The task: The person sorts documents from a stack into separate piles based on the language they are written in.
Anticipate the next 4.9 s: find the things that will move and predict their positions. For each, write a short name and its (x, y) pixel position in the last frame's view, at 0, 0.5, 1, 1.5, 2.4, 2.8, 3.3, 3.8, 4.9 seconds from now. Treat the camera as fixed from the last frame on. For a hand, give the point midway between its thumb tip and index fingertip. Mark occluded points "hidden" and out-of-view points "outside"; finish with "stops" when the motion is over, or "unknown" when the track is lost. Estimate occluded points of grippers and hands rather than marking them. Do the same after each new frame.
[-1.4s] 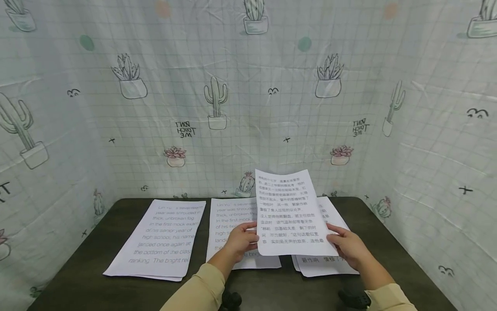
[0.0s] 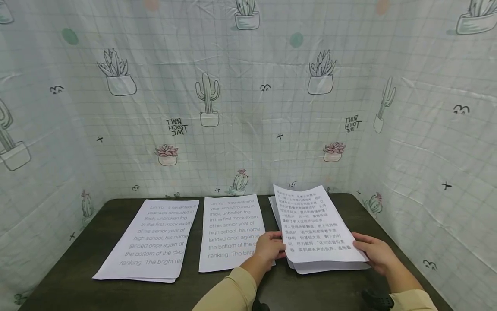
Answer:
left hand: (293, 239) (294, 242) (295, 244) (294, 243) (279, 234) (261, 230) (240, 228) (222, 228) (207, 233)
right hand: (358, 237) (359, 239) (360, 242) (361, 240) (360, 232) (345, 227) (324, 224) (303, 222) (278, 228)

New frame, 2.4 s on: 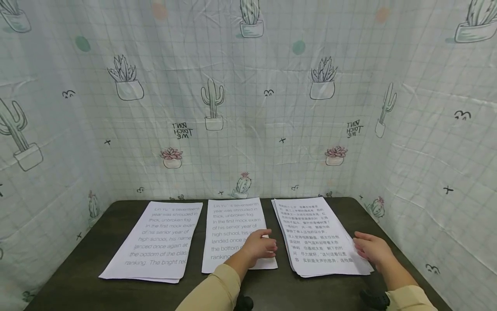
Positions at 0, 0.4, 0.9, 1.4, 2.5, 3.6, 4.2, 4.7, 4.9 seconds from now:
white sheet with English text: (237, 232) (237, 232) (237, 232) (237, 232) (237, 232) (235, 229) (218, 224) (200, 223) (193, 223)
left hand: (281, 236) (263, 232) (243, 230) (225, 230) (210, 235) (214, 238) (196, 235) (177, 235) (170, 237)
right hand: (362, 235) (347, 231) (326, 227) (305, 225) (280, 231) (274, 236) (258, 232) (240, 233) (232, 234)

